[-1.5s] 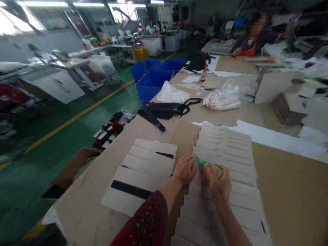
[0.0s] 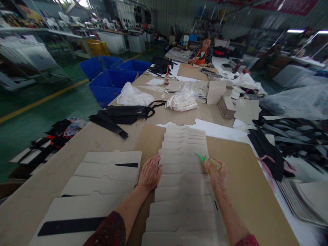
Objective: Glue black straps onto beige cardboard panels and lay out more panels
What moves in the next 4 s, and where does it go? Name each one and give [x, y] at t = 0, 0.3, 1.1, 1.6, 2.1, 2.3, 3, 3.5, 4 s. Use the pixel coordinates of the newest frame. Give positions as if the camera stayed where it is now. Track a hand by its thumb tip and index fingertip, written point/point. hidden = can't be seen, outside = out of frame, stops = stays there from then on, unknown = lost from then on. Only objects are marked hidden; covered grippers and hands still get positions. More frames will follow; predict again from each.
glue bottle with green nozzle: [212, 163] [207, 162] [198, 156] [189, 155] [177, 156] [176, 157] [199, 155] [214, 154] [201, 152]
left hand: [160, 166]/[162, 158] [160, 167]/[162, 159] [160, 167]/[161, 159] [160, 167]/[162, 160] [160, 168]/[162, 161] [159, 167]/[161, 161] [162, 154]/[164, 146] stops
right hand: [209, 162]/[215, 161] [204, 161]/[209, 160] [196, 156]/[200, 153] [187, 155]/[190, 153] [175, 156]/[179, 152] [173, 156]/[177, 153] unknown

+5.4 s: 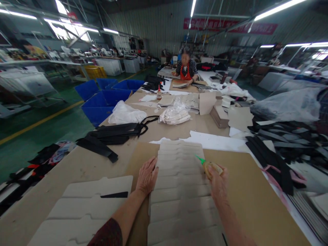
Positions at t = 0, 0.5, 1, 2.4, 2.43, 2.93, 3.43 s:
glue bottle with green nozzle: [213, 168] [217, 167] [208, 164] [176, 161] [176, 161] [204, 160] hidden
left hand: [156, 168]/[158, 159] [157, 168]/[160, 161] [158, 169]/[160, 160] [157, 169]/[158, 160] [157, 169]/[158, 159] [159, 162]/[158, 153] [159, 162]/[159, 153]
right hand: [210, 165]/[216, 165] [214, 164]/[221, 165] [205, 162]/[210, 161] [174, 160]/[177, 157] [173, 161]/[176, 157] [200, 158]/[206, 158] unknown

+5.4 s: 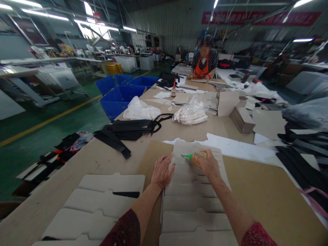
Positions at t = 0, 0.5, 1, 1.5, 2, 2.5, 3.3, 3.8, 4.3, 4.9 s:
glue bottle with green nozzle: [198, 157] [189, 158] [242, 164] [237, 163] [227, 159] [214, 155] [193, 151] [223, 154] [235, 159] [224, 154]
left hand: [173, 165]/[174, 155] [171, 164]/[170, 154] [174, 157]/[175, 147] stops
right hand: [197, 156]/[200, 154] [188, 156]/[192, 154] [238, 161]/[245, 162] [235, 161]/[240, 162] [225, 157]/[229, 156] [211, 153]/[216, 152] [191, 150]/[194, 147] [219, 150]/[226, 151] [232, 156]/[238, 156] [222, 152]/[227, 151]

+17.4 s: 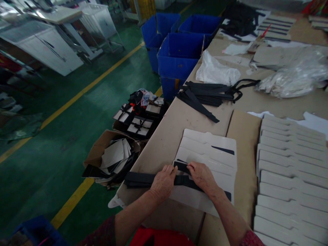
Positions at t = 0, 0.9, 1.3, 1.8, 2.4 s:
single black strap: [201, 179] [202, 172] stops
left hand: [172, 178]/[178, 167] [167, 177]/[176, 167] [168, 177]/[177, 167] [172, 177]/[183, 166] [175, 176]/[187, 167]
right hand: [188, 166]/[188, 170] [231, 181]/[231, 183] [230, 180]/[232, 180] [226, 185]/[218, 174] [220, 185]/[206, 171]

